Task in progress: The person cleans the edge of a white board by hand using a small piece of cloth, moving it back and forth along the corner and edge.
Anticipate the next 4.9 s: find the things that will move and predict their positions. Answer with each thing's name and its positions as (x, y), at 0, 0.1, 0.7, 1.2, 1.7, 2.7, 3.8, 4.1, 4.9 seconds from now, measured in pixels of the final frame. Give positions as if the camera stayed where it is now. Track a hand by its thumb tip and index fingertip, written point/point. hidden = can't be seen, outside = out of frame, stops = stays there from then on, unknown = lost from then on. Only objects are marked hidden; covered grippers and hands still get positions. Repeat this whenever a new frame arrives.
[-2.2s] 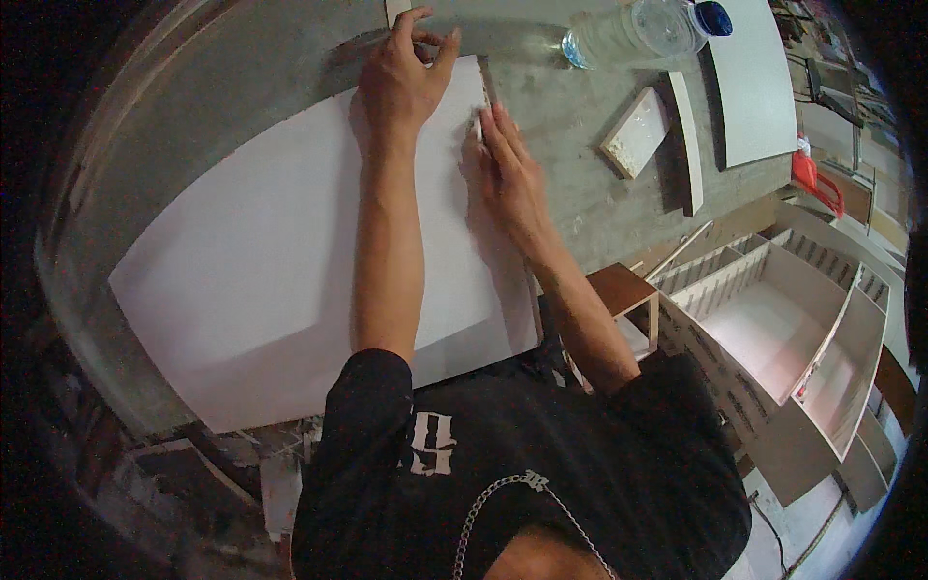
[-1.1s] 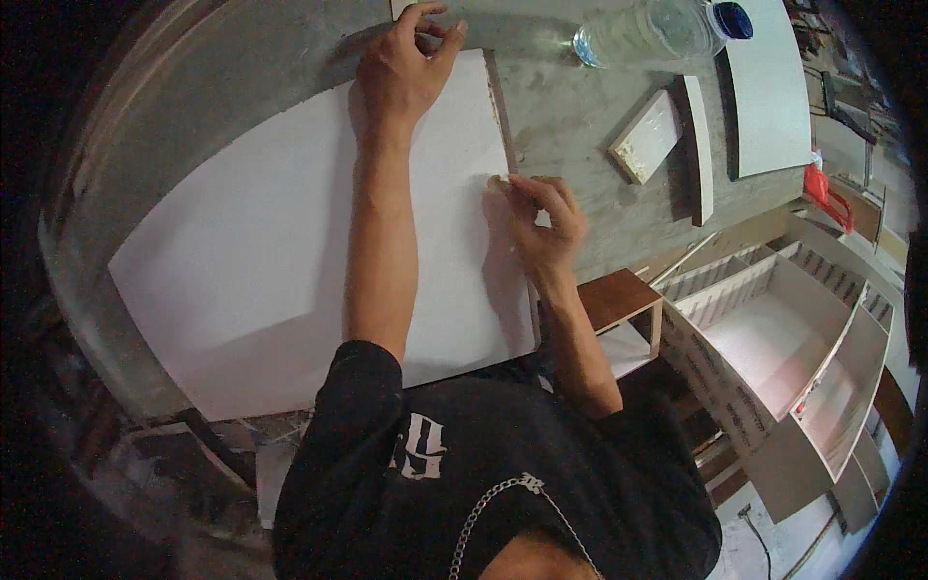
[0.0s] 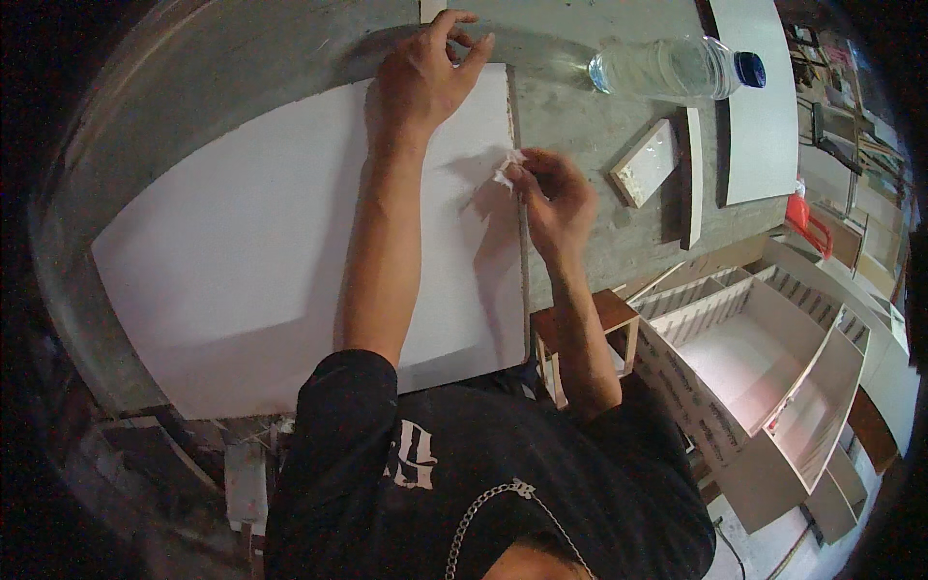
small white cloth: (509, 167) (503, 165) (507, 126) (512, 168) (511, 84) (513, 75) (488, 264) (492, 264) (511, 130)
left hand: (493, 44)/(470, 24) (491, 44)/(470, 25) (495, 47)/(475, 31) (495, 44)/(469, 36) (496, 38)/(471, 33) (499, 52)/(487, 34) (485, 84)/(495, 78) (493, 73)/(497, 67) outside
right hand: (518, 174)/(519, 161) (520, 172)/(518, 159) (515, 134)/(523, 141) (509, 149)/(526, 167) (510, 96)/(532, 119) (520, 82)/(533, 100) (496, 264)/(504, 269) (499, 263)/(506, 267) (511, 140)/(520, 151)

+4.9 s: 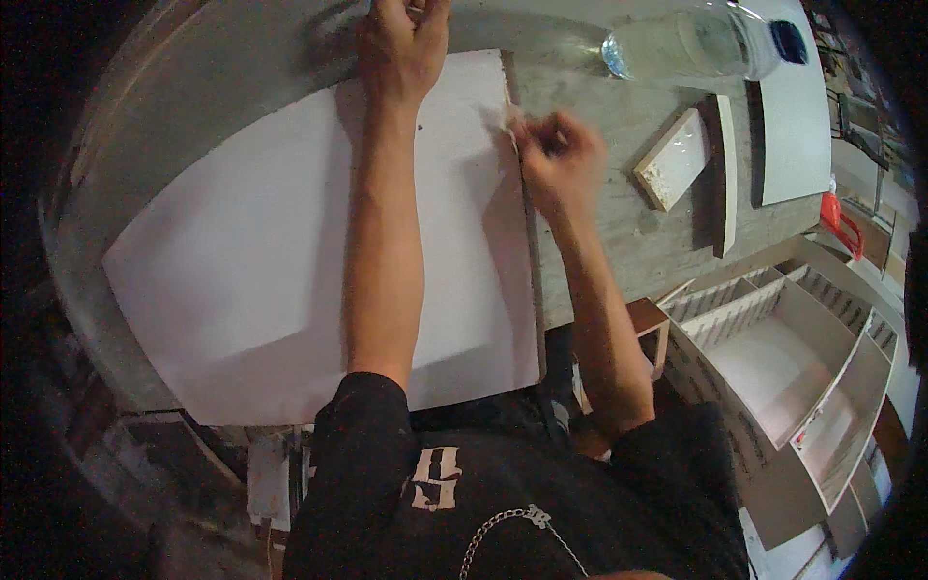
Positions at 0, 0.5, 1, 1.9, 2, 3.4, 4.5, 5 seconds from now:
small white cloth: (512, 123) (504, 141) (508, 152) (503, 73) (510, 141) (509, 97) (515, 65) (499, 94)
left hand: outside outside outside outside outside (463, 1)/outside stops
right hand: (513, 135)/(524, 147) (512, 131)/(529, 144) (512, 149)/(531, 169) (510, 93)/(532, 111) (510, 133)/(531, 150) (517, 92)/(532, 105) (516, 81)/(538, 98) (513, 83)/(534, 102)

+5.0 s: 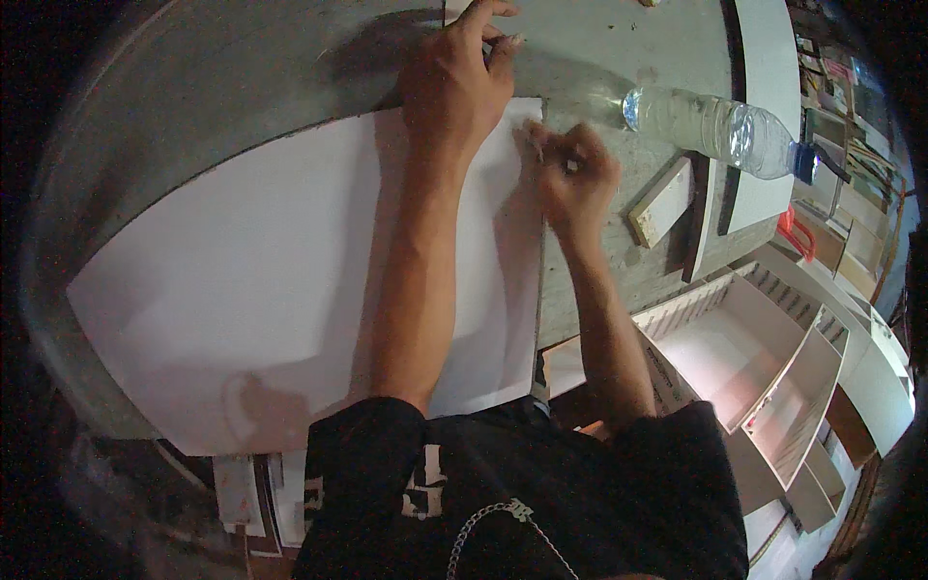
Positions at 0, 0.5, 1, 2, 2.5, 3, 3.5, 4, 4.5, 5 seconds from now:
small white cloth: (532, 138) (542, 113) (537, 137) (640, 179) (515, 167) (521, 256) (522, 301) (535, 237) (535, 265) (541, 195)
left hand: (518, 43)/(510, 15) (523, 40)/(516, 13) (521, 40)/(507, 14) (566, 73)/(544, 32) (451, 155)/(424, 108) (428, 109)/(370, 72) (450, 113)/(391, 70) (445, 106)/(402, 73) (451, 114)/(394, 73) (455, 112)/(403, 72)
right hand: (548, 129)/(564, 152) (548, 127)/(565, 150) (555, 143)/(561, 157) (657, 168)/(652, 177) (531, 186)/(528, 177) (530, 261)/(532, 261) (534, 297)/(538, 303) (537, 243)/(547, 258) (539, 253)/(550, 268) (548, 200)/(557, 212)

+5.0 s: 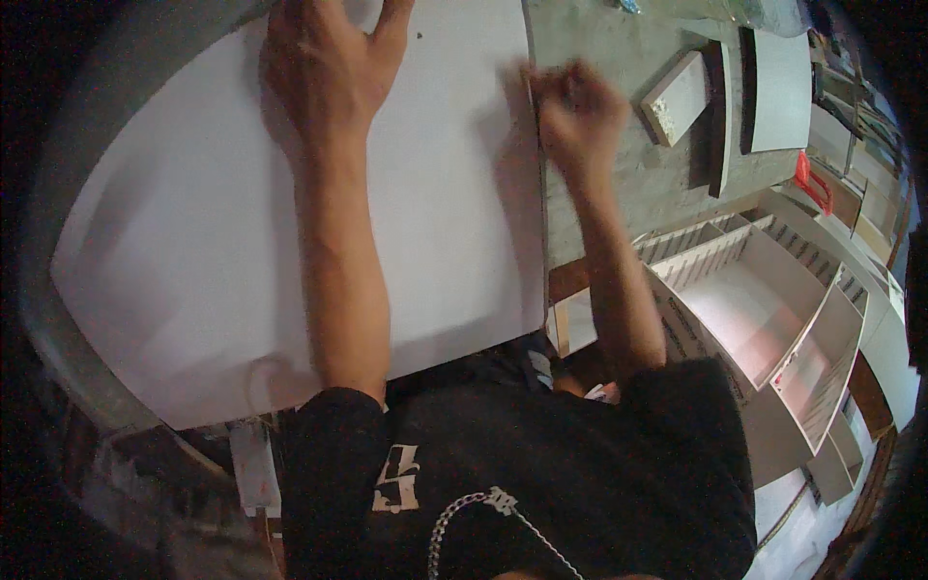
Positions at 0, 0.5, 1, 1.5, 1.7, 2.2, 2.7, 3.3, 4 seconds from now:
small white cloth: (526, 77) (538, 295) (532, 253) (526, 204) (536, 182) (531, 181) (530, 118) (531, 121) (526, 90)
right hand: (535, 81)/(548, 96) (545, 297)/(548, 297) (537, 262)/(546, 264) (533, 217)/(542, 234) (543, 179)/(550, 194) (535, 168)/(546, 186) (536, 141)/(545, 155) (539, 154)/(547, 165) (537, 110)/(544, 123)

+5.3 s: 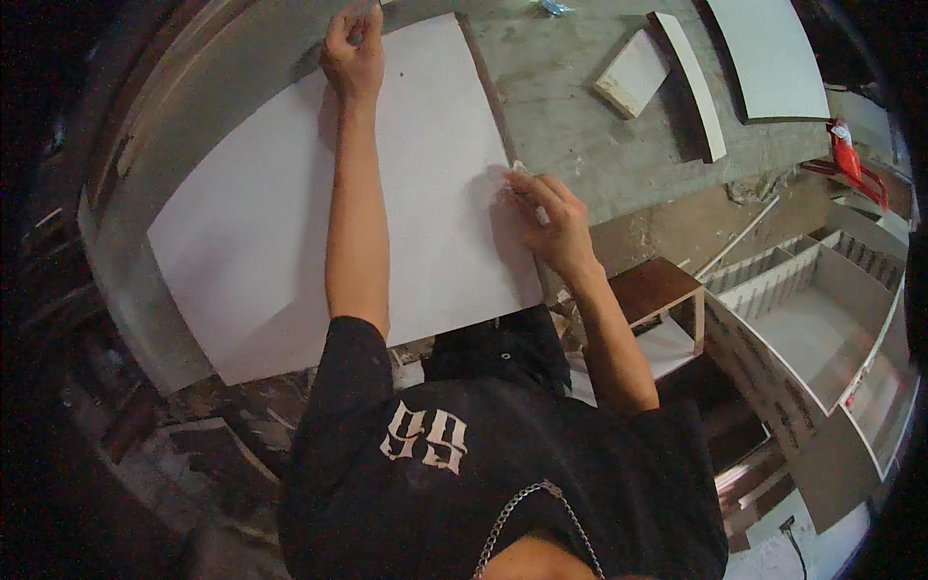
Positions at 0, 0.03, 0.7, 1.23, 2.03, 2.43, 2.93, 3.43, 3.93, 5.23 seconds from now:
small white cloth: (516, 174) (514, 173) (515, 172) (517, 163) (511, 146) (517, 172) (519, 154) (518, 165) (534, 235) (530, 218)
left hand: (374, 16)/(366, 16) (377, 14)/(366, 14) (394, 4)/(384, 3) (402, 4)/(390, 4) (413, 4)/(399, 5) (420, 8)/(409, 10) stops
right hand: (520, 204)/(509, 178) (520, 202)/(512, 175) (525, 181)/(525, 169) (517, 164)/(530, 172) (514, 144)/(526, 159) (517, 154)/(531, 168) (516, 147)/(529, 159) (518, 149)/(529, 163) (538, 225)/(549, 235) (533, 216)/(543, 227)

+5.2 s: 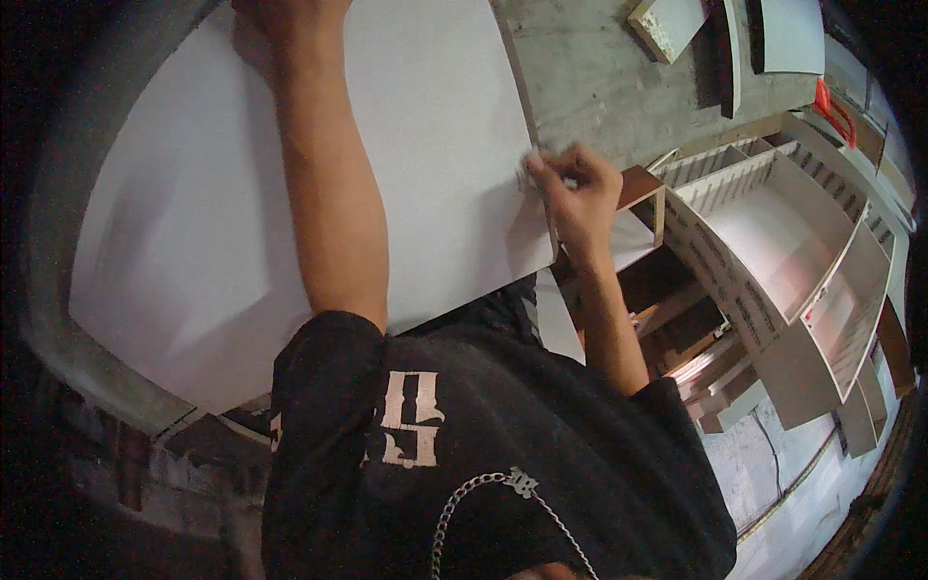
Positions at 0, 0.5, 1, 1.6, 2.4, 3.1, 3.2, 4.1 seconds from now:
small white cloth: (528, 170) (531, 195) (526, 206) (563, 266) (527, 216) (562, 261) (525, 263) (498, 255)
right hand: (533, 167)/(544, 179) (534, 191)/(544, 201) (532, 209)/(545, 218) (559, 265)/(564, 267) (534, 218)/(542, 224) (569, 253)/(570, 253) (545, 258)/(548, 261) (502, 256)/(516, 259)

